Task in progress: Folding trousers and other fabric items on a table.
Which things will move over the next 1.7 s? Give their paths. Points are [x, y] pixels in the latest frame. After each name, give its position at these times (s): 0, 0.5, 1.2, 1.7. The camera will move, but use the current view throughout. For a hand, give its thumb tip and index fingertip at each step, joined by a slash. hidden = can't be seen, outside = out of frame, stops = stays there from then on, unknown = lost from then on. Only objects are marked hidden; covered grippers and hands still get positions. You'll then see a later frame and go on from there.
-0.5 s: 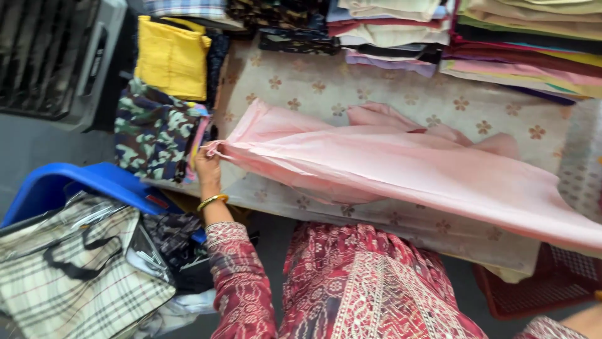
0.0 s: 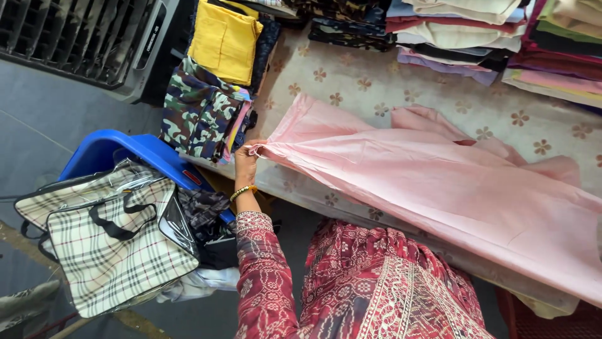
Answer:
pink trousers: [442, 186] [438, 181] [416, 185] [421, 184]
left hand: [262, 147]/[263, 142] [255, 141]/[258, 139] [248, 150]/[252, 149] [247, 147]/[251, 145]

